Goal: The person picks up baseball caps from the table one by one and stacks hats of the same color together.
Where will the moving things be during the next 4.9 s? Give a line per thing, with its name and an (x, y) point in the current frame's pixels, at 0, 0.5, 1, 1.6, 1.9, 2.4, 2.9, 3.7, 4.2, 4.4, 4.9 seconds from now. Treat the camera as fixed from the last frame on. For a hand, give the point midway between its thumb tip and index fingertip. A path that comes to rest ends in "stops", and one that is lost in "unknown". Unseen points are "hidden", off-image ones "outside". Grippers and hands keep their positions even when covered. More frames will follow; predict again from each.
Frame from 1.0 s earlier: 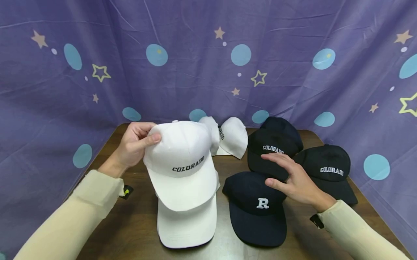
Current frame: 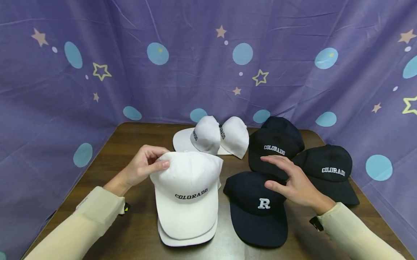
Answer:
white COLORADO cap: (187, 189) (187, 201) stops
left hand: (167, 164) (169, 168) (168, 169) (172, 163) (183, 163) (200, 163) (208, 166) (212, 168) (215, 169) (218, 169) (222, 170)
right hand: (259, 171) (256, 172) (257, 171) (259, 171) (262, 171) (266, 169) (271, 166) (304, 149) (322, 146) (326, 146) (329, 148)

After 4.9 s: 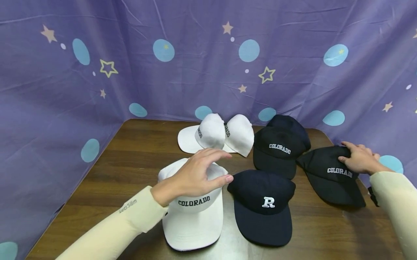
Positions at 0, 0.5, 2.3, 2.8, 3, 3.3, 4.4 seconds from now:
black COLORADO cap: (332, 172) (335, 178) (339, 202) (338, 205) (338, 207) (337, 208) (336, 210)
left hand: (227, 168) (228, 168) (229, 165) (229, 165) (229, 165) (228, 165) (214, 159)
right hand: (336, 148) (345, 158) (340, 170) unknown

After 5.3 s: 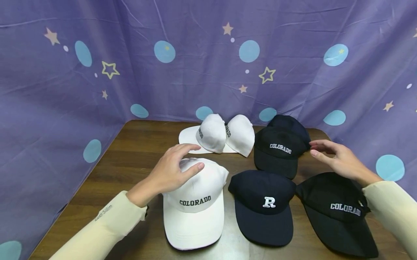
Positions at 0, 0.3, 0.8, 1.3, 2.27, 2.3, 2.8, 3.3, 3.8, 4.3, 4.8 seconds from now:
left hand: (197, 156) (193, 156) (186, 156) (186, 152) (199, 152) (200, 152) (204, 154) (207, 155) (209, 156) (208, 155) (205, 152)
right hand: (307, 148) (303, 145) (296, 143) (290, 139) (284, 130) (284, 130) (279, 129) (280, 131) (281, 133) stops

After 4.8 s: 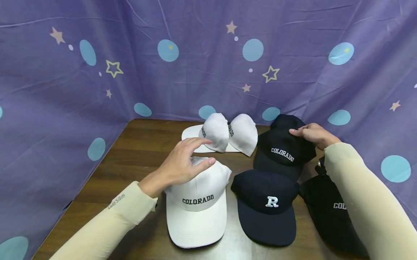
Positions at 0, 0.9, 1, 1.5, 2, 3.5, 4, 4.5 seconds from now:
black COLORADO cap: (282, 155) (290, 153) (291, 153) (299, 149) (313, 146) (351, 183) hidden hidden
left hand: (208, 151) (201, 149) (201, 149) (194, 149) (191, 148) unknown
right hand: (287, 134) (294, 128) (295, 127) (308, 118) (323, 115) (349, 145) unknown

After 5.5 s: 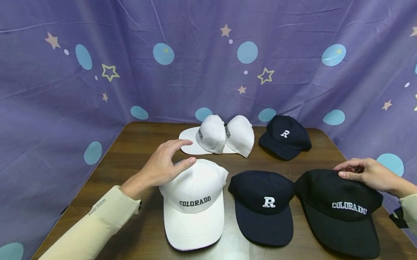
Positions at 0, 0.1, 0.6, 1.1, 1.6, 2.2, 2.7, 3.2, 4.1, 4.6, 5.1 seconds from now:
right hand: (332, 171) (333, 170) (329, 163) (318, 153) (306, 142) (300, 130) (295, 125) stops

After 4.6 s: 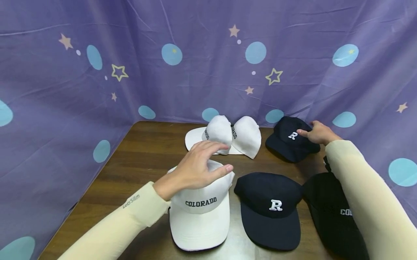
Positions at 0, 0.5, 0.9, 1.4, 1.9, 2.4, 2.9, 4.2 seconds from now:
left hand: (227, 157) (230, 160) (231, 160) (232, 160) (229, 158) (222, 154) (216, 151) (206, 151)
right hand: (300, 125) (301, 127) (298, 130) (300, 133) (302, 133) (296, 127) (300, 126) (306, 118)

